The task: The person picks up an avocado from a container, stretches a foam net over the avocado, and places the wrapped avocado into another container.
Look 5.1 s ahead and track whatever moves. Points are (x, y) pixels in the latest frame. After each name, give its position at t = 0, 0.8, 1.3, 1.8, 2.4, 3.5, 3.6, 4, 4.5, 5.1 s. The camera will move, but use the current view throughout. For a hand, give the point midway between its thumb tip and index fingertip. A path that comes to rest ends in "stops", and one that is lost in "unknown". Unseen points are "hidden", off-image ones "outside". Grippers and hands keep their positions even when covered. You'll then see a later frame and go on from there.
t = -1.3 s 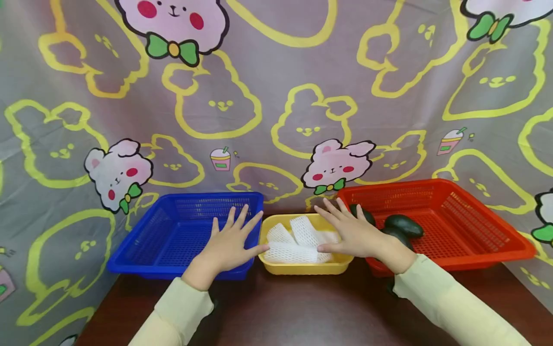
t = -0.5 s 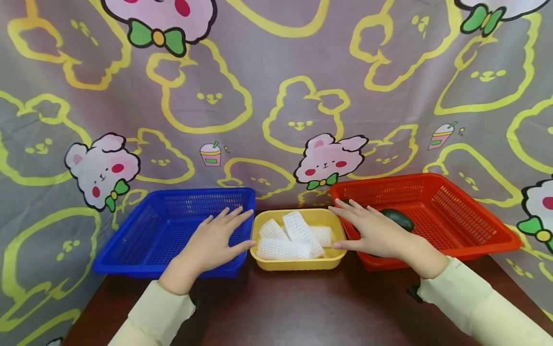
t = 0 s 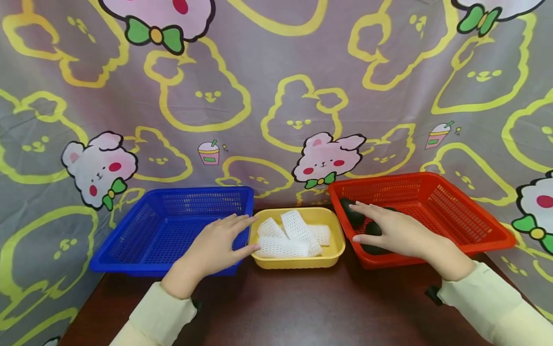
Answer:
dark green avocado: (375, 248) (375, 248) (375, 248) (372, 245) (375, 243) (379, 228) (380, 225) (377, 228) (364, 248) (347, 270)
left hand: (257, 234) (278, 253) (280, 261) (274, 262) (269, 260) (268, 259) (268, 259) (273, 259) (275, 250) (276, 247)
right hand: (351, 223) (367, 230) (363, 238) (361, 244) (369, 248) (373, 232) (373, 228) (370, 229) (355, 250) (340, 273)

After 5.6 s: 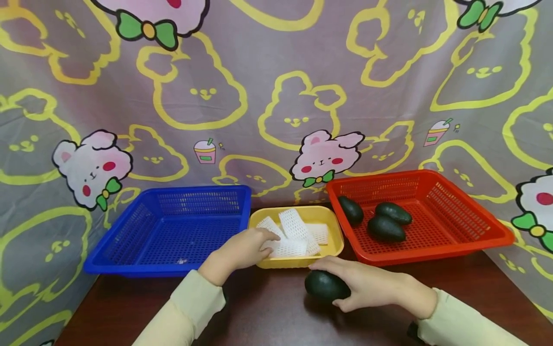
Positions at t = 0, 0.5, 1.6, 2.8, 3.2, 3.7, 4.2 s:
dark green avocado: (327, 286) (319, 300) (309, 298) (308, 301) stops
white foam net sleeve: (288, 248) (288, 248) (288, 248) (289, 242) (287, 241) (288, 239) (287, 234)
left hand: (275, 246) (279, 242) (279, 246) (278, 240) (279, 241) (279, 240) (278, 235)
right hand: (320, 288) (314, 302) (304, 297) (305, 298) (305, 300) (306, 301) (307, 282)

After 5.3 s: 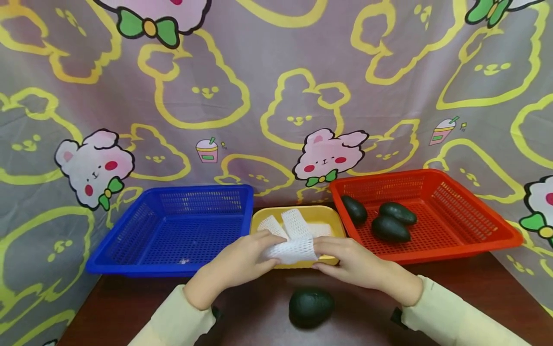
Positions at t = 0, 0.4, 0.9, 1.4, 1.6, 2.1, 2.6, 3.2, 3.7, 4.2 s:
white foam net sleeve: (290, 251) (289, 259) (280, 279) (280, 291) (281, 293) (281, 294) (281, 290) stops
left hand: (282, 252) (289, 254) (298, 257) (287, 269) (293, 276) (286, 286) (272, 284) (285, 286) (275, 289) (266, 293)
right hand: (308, 262) (307, 267) (299, 278) (297, 281) (297, 282) (298, 285) (302, 288) (299, 285) (298, 292) (305, 297)

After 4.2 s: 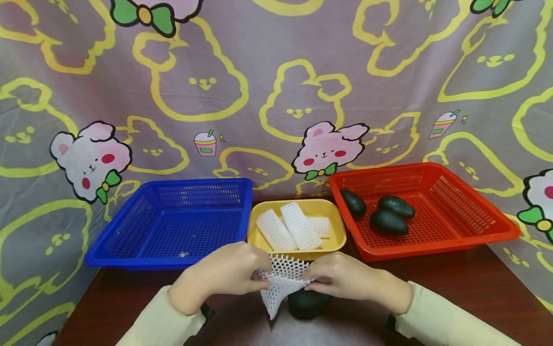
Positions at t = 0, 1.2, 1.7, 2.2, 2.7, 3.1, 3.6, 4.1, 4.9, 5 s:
dark green avocado: (309, 303) (309, 303) (309, 303) (309, 303) (309, 303) (309, 303) (309, 295) (315, 296) (319, 285) (319, 285)
white foam net sleeve: (281, 282) (289, 273) (284, 273) (272, 279) (268, 286) (266, 288) (269, 292) (274, 292) (283, 286) (285, 285)
left hand: (265, 285) (297, 269) (286, 273) (274, 280) (269, 290) (267, 293) (271, 299) (275, 299) (285, 291) (287, 289)
right hand: (304, 289) (299, 289) (302, 291) (314, 283) (320, 285) (319, 290) (313, 293) (316, 292) (320, 286) (320, 286)

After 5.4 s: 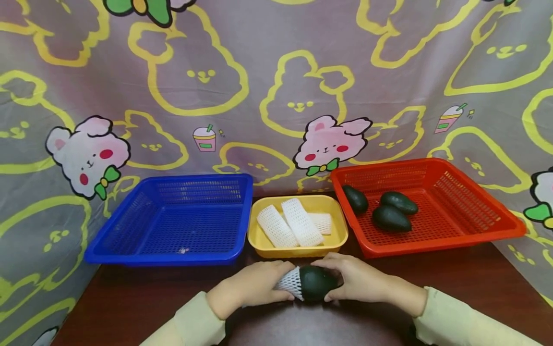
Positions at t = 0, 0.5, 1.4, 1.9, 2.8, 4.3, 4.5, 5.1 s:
dark green avocado: (316, 283) (310, 285) (307, 286) (300, 287) stops
white foam net sleeve: (290, 283) (292, 285) (294, 284) (286, 285) (296, 288) (297, 289) (299, 289) (302, 290)
left hand: (295, 285) (299, 288) (301, 288) (291, 288) (302, 292) (296, 293) (299, 295) (304, 295)
right hand: (316, 284) (311, 284) (309, 284) (310, 286) (311, 291) (313, 295) stops

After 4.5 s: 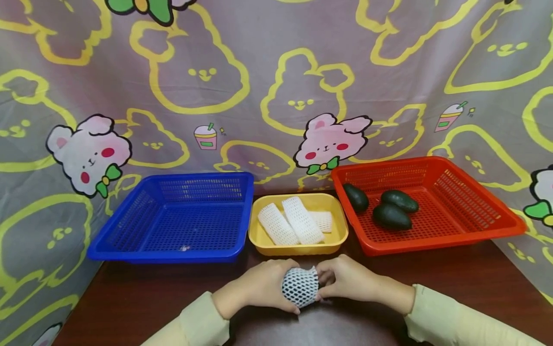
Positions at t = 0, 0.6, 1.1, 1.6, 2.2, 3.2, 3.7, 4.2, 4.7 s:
left hand: (300, 292) (304, 292) (287, 290) (287, 288) (292, 292) (294, 292) (291, 290) (287, 292) (293, 292)
right hand: (314, 292) (316, 295) (314, 293) (317, 291) (320, 298) (321, 291) (327, 278) (306, 281) (301, 287)

